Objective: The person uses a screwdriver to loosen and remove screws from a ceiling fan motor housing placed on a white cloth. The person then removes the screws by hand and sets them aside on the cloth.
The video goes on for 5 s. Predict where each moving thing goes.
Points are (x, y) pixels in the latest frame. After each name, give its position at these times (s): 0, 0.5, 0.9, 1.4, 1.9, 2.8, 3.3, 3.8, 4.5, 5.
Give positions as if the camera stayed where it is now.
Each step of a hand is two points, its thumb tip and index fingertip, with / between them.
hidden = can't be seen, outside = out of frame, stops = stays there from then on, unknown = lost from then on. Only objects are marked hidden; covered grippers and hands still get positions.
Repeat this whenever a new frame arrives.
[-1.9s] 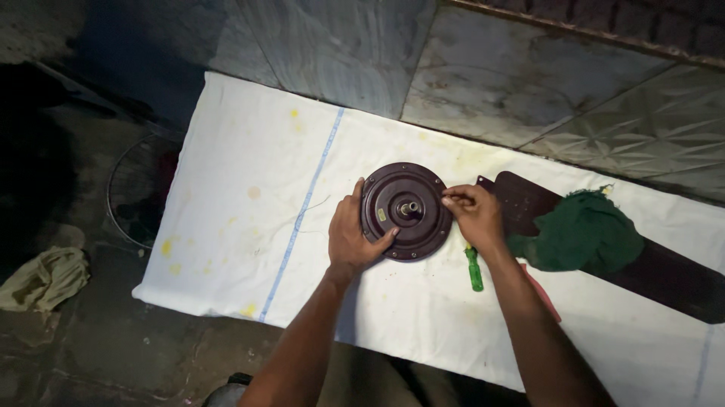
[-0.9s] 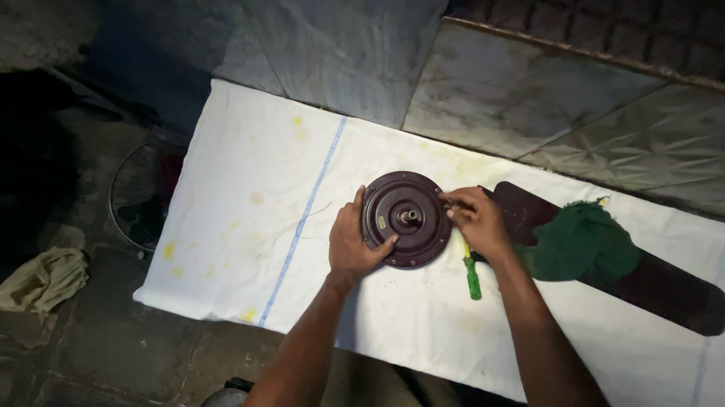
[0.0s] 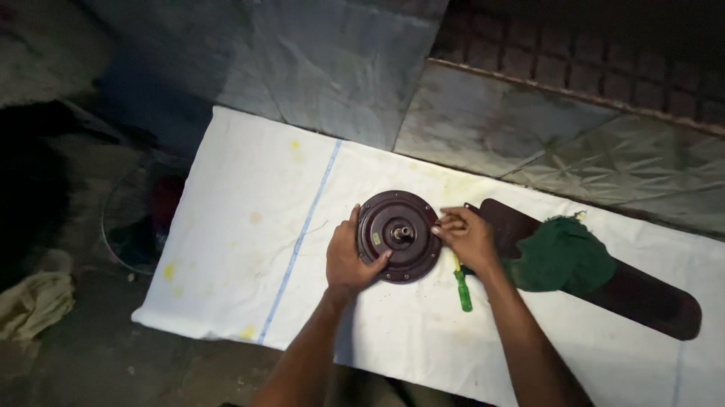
small metal screw: (438, 222) (429, 206) (322, 215) stops
left hand: (391, 252)/(356, 203) (390, 249)/(351, 203) (390, 267)/(386, 248) (387, 259)/(356, 223) (391, 259)/(356, 208) stops
right hand: (436, 228)/(442, 213) (434, 208)/(433, 201) (326, 213)/(326, 205) (438, 204)/(440, 196) (443, 220)/(449, 215) (451, 218)/(444, 210) (450, 221)/(451, 207) (446, 222)/(452, 218) (449, 222)/(450, 208) (447, 221)/(448, 208)

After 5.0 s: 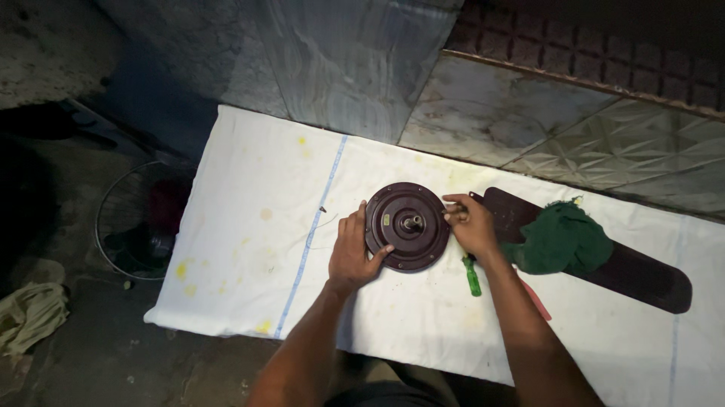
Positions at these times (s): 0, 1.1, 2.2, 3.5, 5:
small metal screw: (445, 211) (442, 210) (444, 211) (445, 213) (336, 208)
right hand: (445, 214)/(445, 201) (441, 214)/(447, 210) (445, 216)/(447, 203) (442, 220)/(446, 200) (410, 186)/(406, 180)

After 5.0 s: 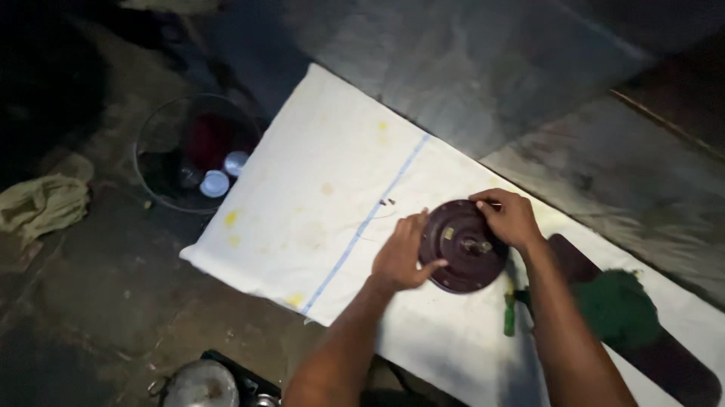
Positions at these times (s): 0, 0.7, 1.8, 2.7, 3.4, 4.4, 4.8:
left hand: (448, 264)/(421, 211) (459, 271)/(436, 205) stops
right hand: (476, 203)/(473, 195) (497, 217)/(504, 217) (495, 217)/(501, 224) (497, 222)/(507, 222) (493, 218)/(500, 218) (499, 221)/(498, 210) (497, 222)/(496, 212)

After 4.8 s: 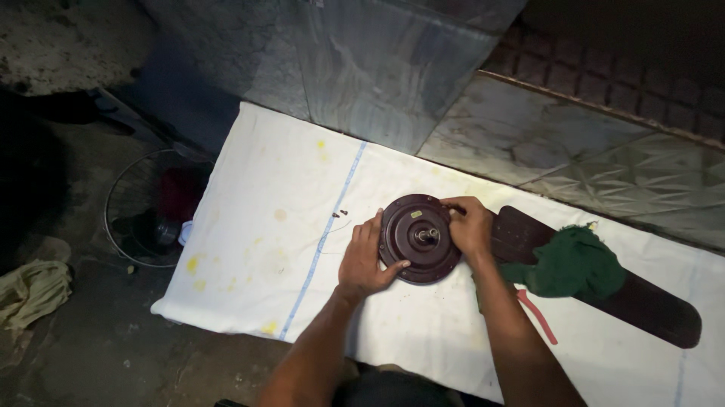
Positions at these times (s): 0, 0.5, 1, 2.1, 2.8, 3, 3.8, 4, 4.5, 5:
small metal screw: (450, 207) (447, 207) (446, 209) (443, 206) (445, 201) (444, 198) (346, 205) stops
right hand: (449, 208)/(446, 199) (449, 210)/(444, 195) (446, 210)/(449, 196) (440, 205)/(447, 203) (444, 202)/(446, 198) (448, 194)/(446, 188) (438, 185)/(429, 177) (456, 200)/(454, 193) (453, 205)/(460, 208) (457, 206)/(463, 202)

